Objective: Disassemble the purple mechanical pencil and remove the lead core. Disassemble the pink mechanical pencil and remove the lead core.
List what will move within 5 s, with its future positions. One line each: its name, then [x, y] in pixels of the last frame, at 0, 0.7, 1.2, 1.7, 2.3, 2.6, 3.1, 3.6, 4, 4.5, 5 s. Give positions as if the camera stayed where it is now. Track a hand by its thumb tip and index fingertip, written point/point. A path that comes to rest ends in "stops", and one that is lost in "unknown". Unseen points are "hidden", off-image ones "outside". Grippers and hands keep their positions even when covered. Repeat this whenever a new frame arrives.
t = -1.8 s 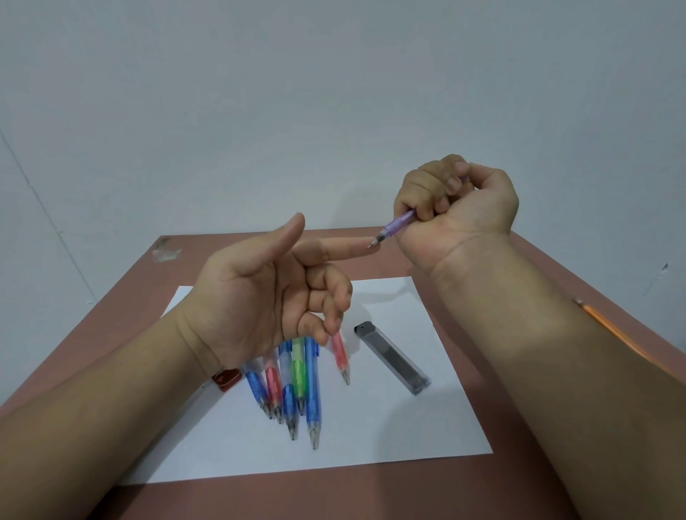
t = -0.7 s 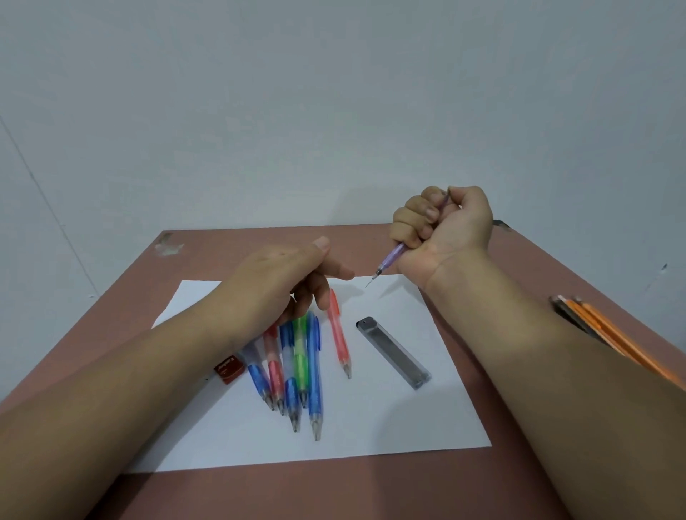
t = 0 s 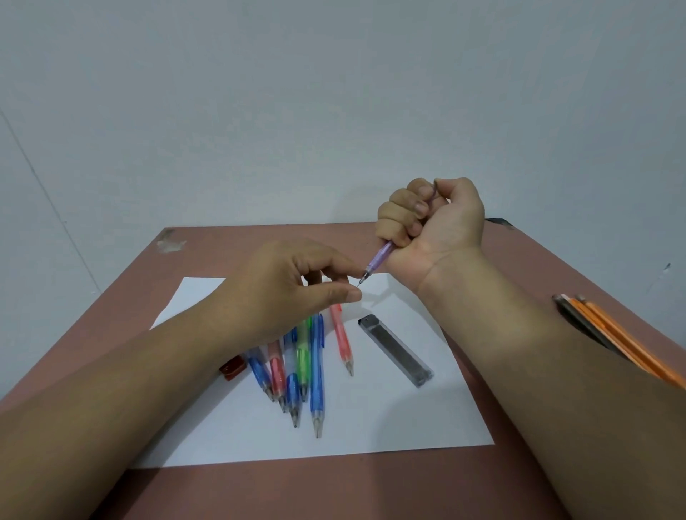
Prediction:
purple mechanical pencil: [392, 244] [382, 216] [358, 202] [523, 238] [633, 312] [640, 317] [589, 315] [572, 319] [577, 320] [573, 321] [569, 321]
bunch of orange and black pencils: [608, 333] [608, 333] [608, 333] [608, 333] [608, 333] [608, 333] [588, 350] [569, 348] [568, 352] [560, 333] [552, 314]
blue mechanical pencil with clear middle: [255, 360] [255, 360] [255, 360] [255, 360] [255, 360] [255, 360] [255, 360] [255, 360] [255, 360] [255, 360] [249, 373]
left hand: [363, 289]/[375, 274] [337, 255]/[342, 253] [314, 237]/[317, 233] [497, 326]/[477, 286] [638, 400]/[566, 357] [645, 394]/[582, 359] [657, 406]/[617, 349] [637, 406]/[599, 370] [627, 390]/[567, 358] [372, 316]/[358, 285] [292, 334]/[295, 299]
right hand: [425, 190]/[428, 201] [419, 161]/[411, 190] [357, 187]/[360, 186] [509, 212]/[502, 228] [634, 296]/[647, 335] [645, 306]/[643, 330] [598, 315]/[597, 343] [576, 315]/[595, 357] [586, 315]/[602, 364] [453, 308]/[420, 300] [354, 293]/[318, 288]

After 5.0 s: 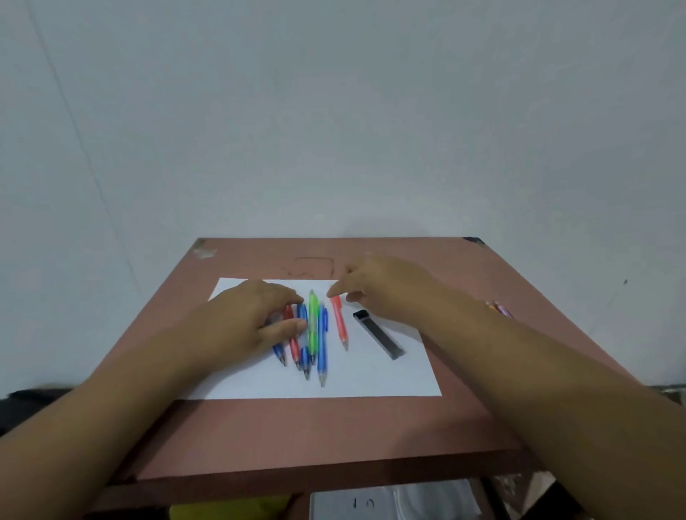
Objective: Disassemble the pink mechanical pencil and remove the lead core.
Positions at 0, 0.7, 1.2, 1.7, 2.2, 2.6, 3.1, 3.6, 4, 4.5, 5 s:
pink mechanical pencil: [340, 321] [329, 255] [320, 225] [301, 245] [300, 256] stops
tiny pencil eraser: hidden hidden hidden hidden hidden hidden [345, 260] [356, 282] hidden hidden hidden
left hand: [306, 318]/[308, 296] [343, 259]/[338, 252] [310, 233]/[314, 221] [291, 248]/[295, 242] [294, 256]/[297, 251] stops
right hand: [351, 293]/[324, 289] [356, 251]/[341, 250] [348, 225]/[352, 217] [360, 264]/[354, 259] [353, 293]/[351, 290] [355, 293]/[351, 287] [351, 260]/[349, 259] [363, 278]/[358, 282] [349, 277]/[339, 274] [349, 287]/[350, 285] [349, 287]/[348, 273]

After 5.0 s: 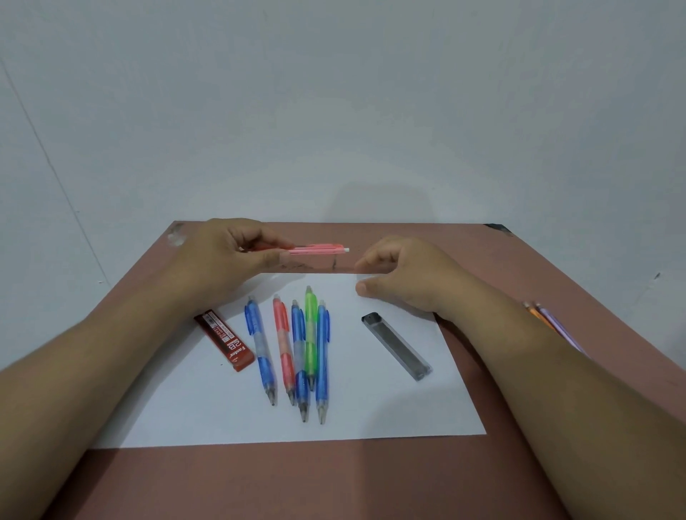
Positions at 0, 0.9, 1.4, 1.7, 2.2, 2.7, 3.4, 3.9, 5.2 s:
pink mechanical pencil: [297, 250] [327, 271] [326, 269] [343, 269] stops
clear lead case with black cap: [396, 345] [396, 345] [396, 345] [396, 345] [361, 295] [346, 267] [350, 250] [373, 229] [367, 240]
left hand: [290, 248]/[295, 242] [303, 252]/[306, 246] [302, 255]/[307, 251] [303, 254]/[306, 251] [332, 278]/[342, 259] [308, 248]/[327, 225] [306, 241]/[326, 232] [303, 226]/[329, 244] [294, 207]/[339, 265]
right hand: [356, 283]/[354, 266] [378, 265]/[375, 267] [365, 284]/[373, 279] [363, 347]/[361, 298] [339, 289]/[353, 246] [343, 278]/[332, 274] [355, 248]/[341, 234] [382, 220]/[371, 161] [379, 230]/[343, 185]

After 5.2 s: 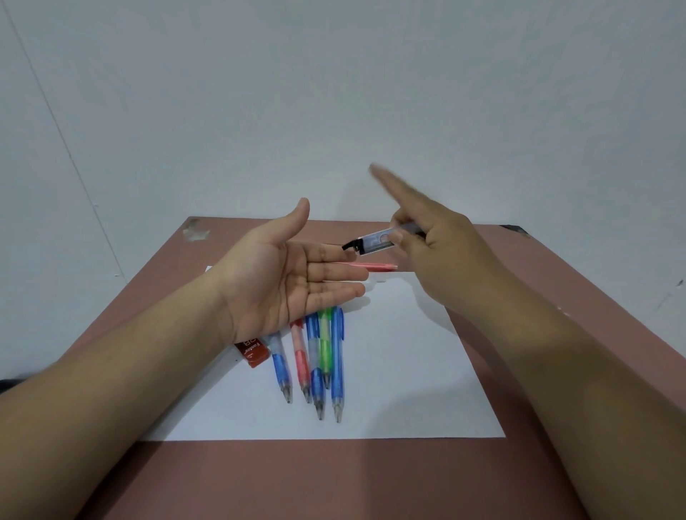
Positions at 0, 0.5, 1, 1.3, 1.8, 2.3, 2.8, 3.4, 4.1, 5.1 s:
clear lead case with black cap: [384, 238] [384, 232] [385, 229] [381, 237] [379, 234] [379, 240] [377, 242] [375, 243] [384, 239] [409, 238]
left hand: [312, 203]/[355, 263] [308, 200]/[356, 261] [306, 198]/[355, 261] [307, 197]/[357, 262] [305, 197]/[355, 263] [307, 199]/[356, 265] [307, 198]/[355, 264] [307, 199]/[357, 266] [344, 272]/[360, 270] [328, 257]/[338, 266]
right hand: [397, 228]/[361, 182] [405, 222]/[355, 184] [403, 214]/[344, 188] [406, 229]/[341, 208] [407, 220]/[342, 180] [407, 226]/[347, 207] [402, 226]/[341, 193] [398, 228]/[348, 193] [401, 230]/[366, 199] [423, 232]/[399, 209]

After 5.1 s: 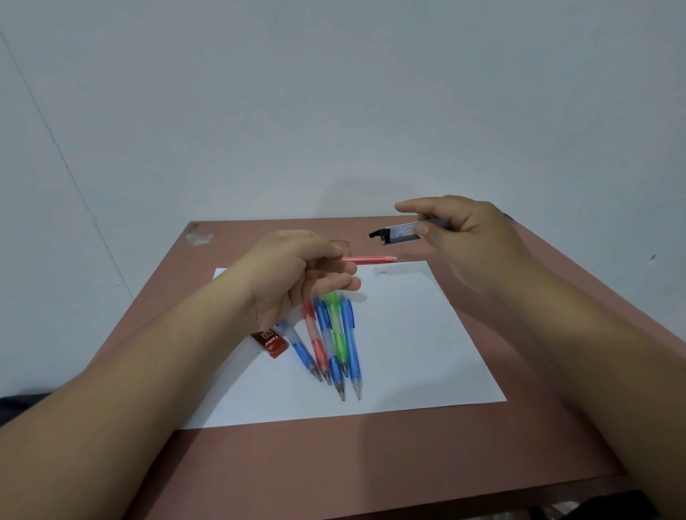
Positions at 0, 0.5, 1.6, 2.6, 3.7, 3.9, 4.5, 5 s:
pink mechanical pencil: [358, 261] [358, 261] [358, 261] [358, 261] [358, 261] [358, 261] [358, 261] [378, 259]
clear lead case with black cap: [409, 231] [425, 239] [385, 265] [407, 238] [386, 319] stops
thin pencil lead: hidden hidden [371, 255] [365, 248] [364, 248] [365, 251] [377, 247] [401, 241]
left hand: [335, 253]/[344, 260] [321, 232]/[321, 242] [357, 246]/[357, 256] [347, 239]/[349, 249] [344, 240]/[346, 248] [348, 244]/[352, 251] [351, 230]/[360, 229] [355, 250]/[361, 244]
right hand: [422, 224]/[398, 204] [425, 239]/[414, 229] [386, 268]/[386, 259] [404, 249]/[414, 192] [392, 285]/[388, 291] [392, 269]/[417, 265] [398, 256]/[396, 261] [406, 254]/[401, 254]

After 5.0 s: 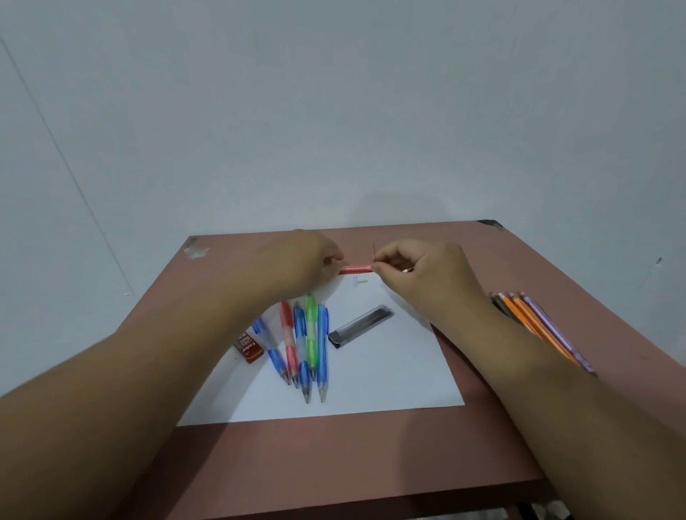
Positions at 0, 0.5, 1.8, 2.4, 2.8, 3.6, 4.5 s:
pink mechanical pencil: [345, 270] [323, 247] [336, 258] [337, 259] [338, 258] [340, 245] [329, 255]
thin pencil lead: [374, 252] [412, 210] [405, 213] [397, 220] [398, 219] hidden hidden
left hand: [336, 261]/[344, 255] [337, 248]/[334, 241] [346, 259]/[350, 249] [345, 261]/[351, 254] [345, 262]/[352, 255] [342, 255]/[342, 247] [339, 260]/[332, 254]
right hand: [379, 264]/[373, 265] [399, 226]/[400, 223] [384, 232]/[387, 222] [385, 237]/[382, 232] [385, 237]/[382, 232] [384, 250]/[372, 235] [373, 278]/[375, 287]

